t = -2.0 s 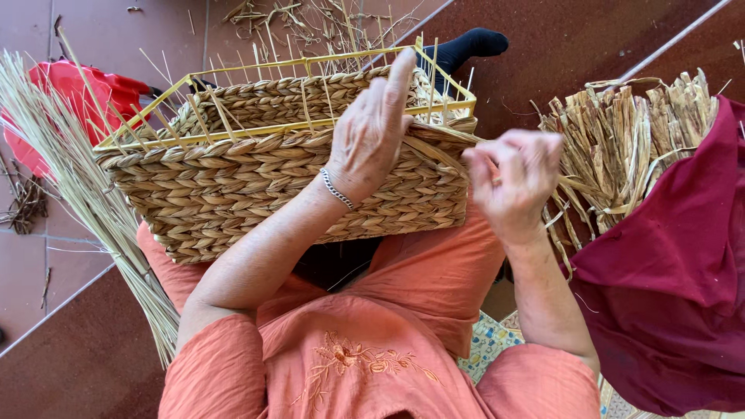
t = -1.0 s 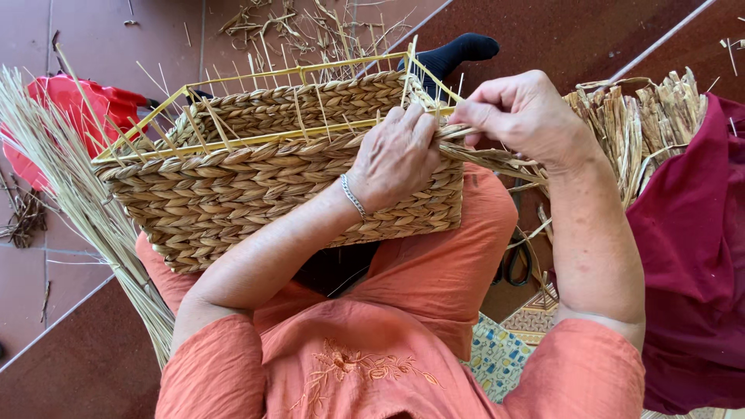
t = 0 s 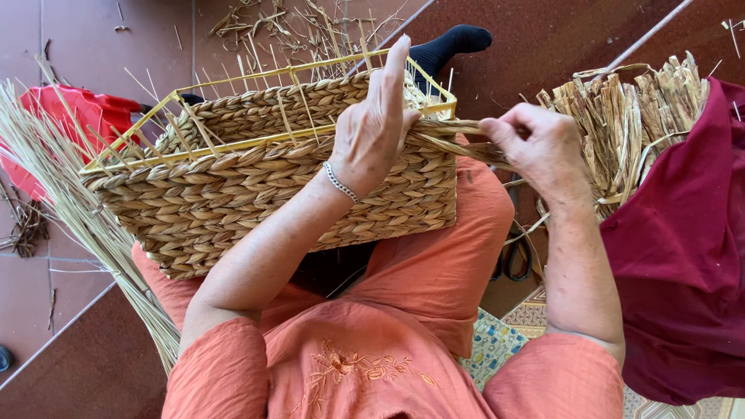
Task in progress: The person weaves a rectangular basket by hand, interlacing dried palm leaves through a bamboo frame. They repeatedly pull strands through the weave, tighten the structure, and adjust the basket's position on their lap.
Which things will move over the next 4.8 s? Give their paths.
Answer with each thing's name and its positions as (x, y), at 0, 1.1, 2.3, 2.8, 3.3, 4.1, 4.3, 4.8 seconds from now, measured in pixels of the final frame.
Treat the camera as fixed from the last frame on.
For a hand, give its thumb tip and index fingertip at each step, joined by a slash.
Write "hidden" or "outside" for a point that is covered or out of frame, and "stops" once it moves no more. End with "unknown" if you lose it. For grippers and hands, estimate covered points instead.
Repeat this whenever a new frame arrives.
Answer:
bunch of dried weaving strands: (460, 135) (451, 133) (466, 137) (470, 143) (476, 144) (460, 104) (441, 136) (446, 129)
left hand: (409, 112)/(393, 48) (406, 161)/(437, 97) (417, 112)/(419, 103) (425, 117)/(423, 111) (433, 119)/(426, 117) (437, 115)/(434, 109) (430, 125)/(432, 114) (431, 106)/(432, 88)
right hand: (484, 126)/(500, 126) (435, 140)/(439, 129) (475, 132)/(491, 123) (487, 183)/(486, 163) (492, 143)/(500, 136) (461, 140)/(464, 126) (456, 118)/(449, 108) (447, 116)/(438, 108)

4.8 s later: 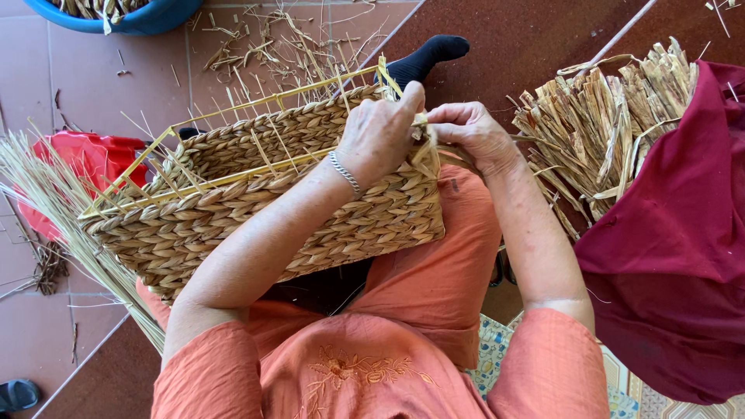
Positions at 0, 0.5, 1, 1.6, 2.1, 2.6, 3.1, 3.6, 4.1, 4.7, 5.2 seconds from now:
woven rectangular basket: (270, 189) (271, 189) (268, 191) (271, 188) (267, 190) (269, 190) (273, 191) (270, 191) (260, 188) (318, 197) (316, 225)
bunch of dried weaving strands: (431, 140) (441, 120) (457, 124) (462, 134) (460, 135) (451, 136) (448, 134) (447, 119) (423, 120) (307, 260) (314, 310)
left hand: (414, 119)/(412, 102) (409, 149)/(431, 121) (403, 128)/(424, 89) (408, 135)/(417, 112) (417, 127)/(412, 135) (414, 125)/(410, 139) (413, 124)/(411, 137) (432, 110)/(413, 143) (411, 101)/(396, 119) (227, 225)/(230, 230) (251, 238)/(249, 222)
right hand: (430, 127)/(421, 120) (464, 71)/(463, 77) (501, 105)/(511, 78) (552, 97)/(548, 99) (539, 133)/(518, 146) (436, 178)/(440, 167) (444, 148)/(455, 143) (462, 94)/(468, 90) (422, 106)/(418, 114) (322, 237)/(322, 223) (315, 269)/(319, 253)

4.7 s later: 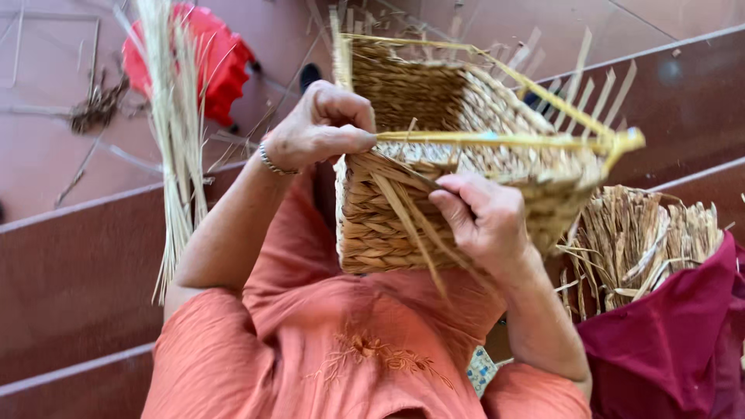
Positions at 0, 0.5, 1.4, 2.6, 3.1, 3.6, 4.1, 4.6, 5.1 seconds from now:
woven rectangular basket: (454, 157) (429, 181) (432, 185) (424, 181) (429, 179) (431, 177) (416, 177) (404, 174) (411, 173)
bunch of dried weaving strands: (407, 204) (378, 251) (391, 257) (402, 207) (411, 229) (407, 233) (405, 238) (380, 242) (390, 245)
left hand: (370, 140)/(364, 146) (366, 164)/(379, 149) (376, 206)/(382, 189) (376, 194)/(405, 180) (395, 199)/(387, 194) (381, 194)/(375, 189) (341, 187)/(348, 175) (304, 190)/(314, 169) (318, 194)/(328, 174)
right hand: (433, 191)/(438, 180) (402, 216)/(409, 207) (408, 192)/(418, 183) (423, 224)/(422, 208) (429, 195)/(436, 189) (414, 197)/(441, 201) (575, 245)/(564, 250) (598, 222)/(594, 224) (610, 217)/(611, 221)

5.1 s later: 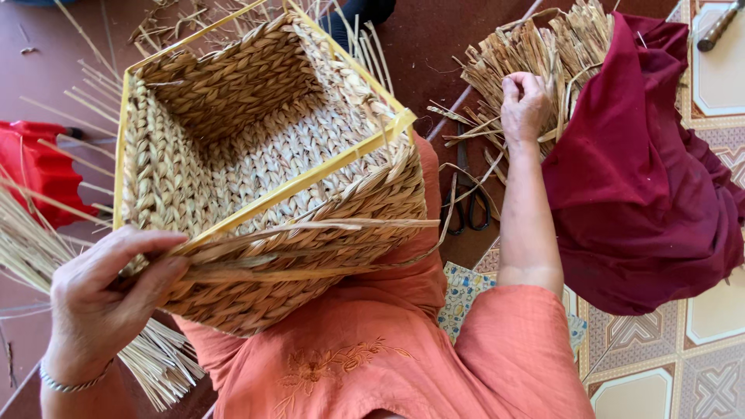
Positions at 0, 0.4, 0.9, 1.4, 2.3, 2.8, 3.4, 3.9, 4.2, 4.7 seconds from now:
woven rectangular basket: (268, 169) (272, 173) (256, 179) (259, 179) (277, 171) (262, 163) (269, 166) (260, 172) (268, 166) (273, 166)
bunch of dried weaving strands: (297, 250) (304, 239) (263, 243) (267, 240) (327, 207) (284, 179) (289, 186) (299, 190) (295, 173) (299, 170)
left hand: (184, 258)/(177, 234) (228, 238)/(217, 224) (253, 263)/(237, 249) (249, 235)/(232, 209) (266, 197)/(260, 196) (278, 188)/(283, 187) (280, 193)/(304, 179) (270, 145)/(274, 153) (258, 120)/(260, 120) (213, 103)/(200, 109)
right hand: (504, 68)/(507, 70) (417, 142)/(412, 129) (259, 224)/(256, 220) (271, 233)/(270, 228) (381, 214)/(368, 212) (292, 215)/(286, 217) (296, 223)/(297, 210) (299, 218)/(305, 214) (295, 218)/(277, 218) (295, 213)/(271, 214)

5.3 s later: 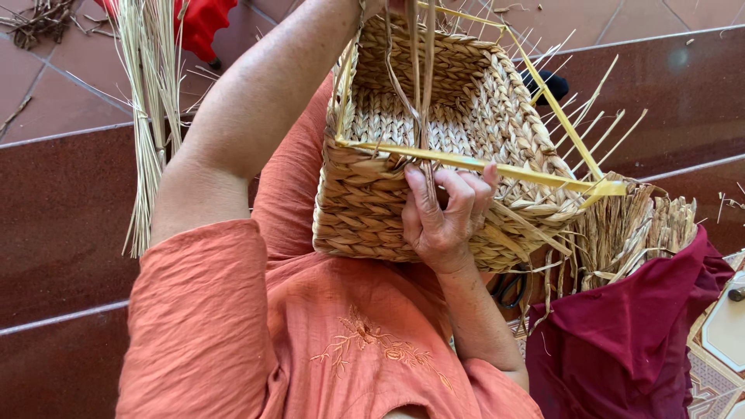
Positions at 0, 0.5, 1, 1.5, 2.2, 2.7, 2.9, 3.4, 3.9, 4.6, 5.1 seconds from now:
bunch of dried weaving strands: (421, 105) (406, 99) (461, 144) (473, 159) (465, 182) (459, 196) (462, 190) (468, 190) (409, 257) (350, 203) (328, 190)
left hand: (440, 10)/(412, 53) (454, 34)/(400, 51) (439, 156)/(421, 162) (454, 165)/(441, 170) (501, 150)/(476, 175) (415, 175)/(451, 108) (387, 193)/(419, 130) (404, 173)/(396, 157) (430, 232)/(458, 203) (365, 138)/(392, 161) (346, 141)/(369, 164)
right hand: (413, 187)/(408, 170) (411, 191)/(405, 175) (417, 197)/(414, 189) (421, 203)/(419, 206) (480, 195)/(499, 183) (470, 207)/(482, 196) (485, 198)/(500, 189) (511, 195)/(536, 207) (419, 351)/(406, 292) (442, 259)/(452, 249) (470, 176)/(481, 169)

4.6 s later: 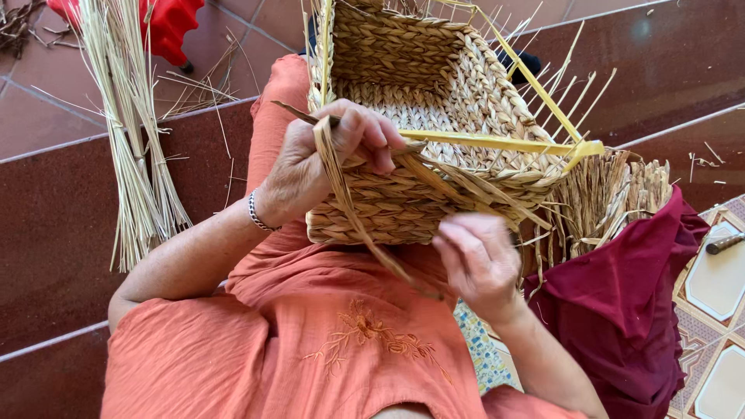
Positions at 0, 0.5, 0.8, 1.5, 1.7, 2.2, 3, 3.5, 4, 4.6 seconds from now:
bunch of dried weaving strands: (343, 186) (319, 177) (326, 196) (377, 195) (377, 195) (377, 195) (417, 105) (386, 117) (379, 137) (377, 138)
left hand: (352, 120)/(380, 142) (333, 125)/(357, 148) (346, 180)/(366, 166) (458, 148)/(475, 157) (459, 156)/(474, 164) (448, 136)/(440, 139) (448, 118)/(423, 134) (375, 113)/(350, 108) (346, 154)/(349, 158) (344, 153)/(338, 144)
right hand: (436, 237)/(446, 226) (456, 153)/(466, 145) (457, 142)/(470, 122) (454, 146)/(498, 120) (449, 143)/(494, 114) (435, 186)/(446, 156) (431, 182)/(422, 154) (431, 184)/(426, 154) (425, 183)/(420, 155) (422, 183)/(419, 154)

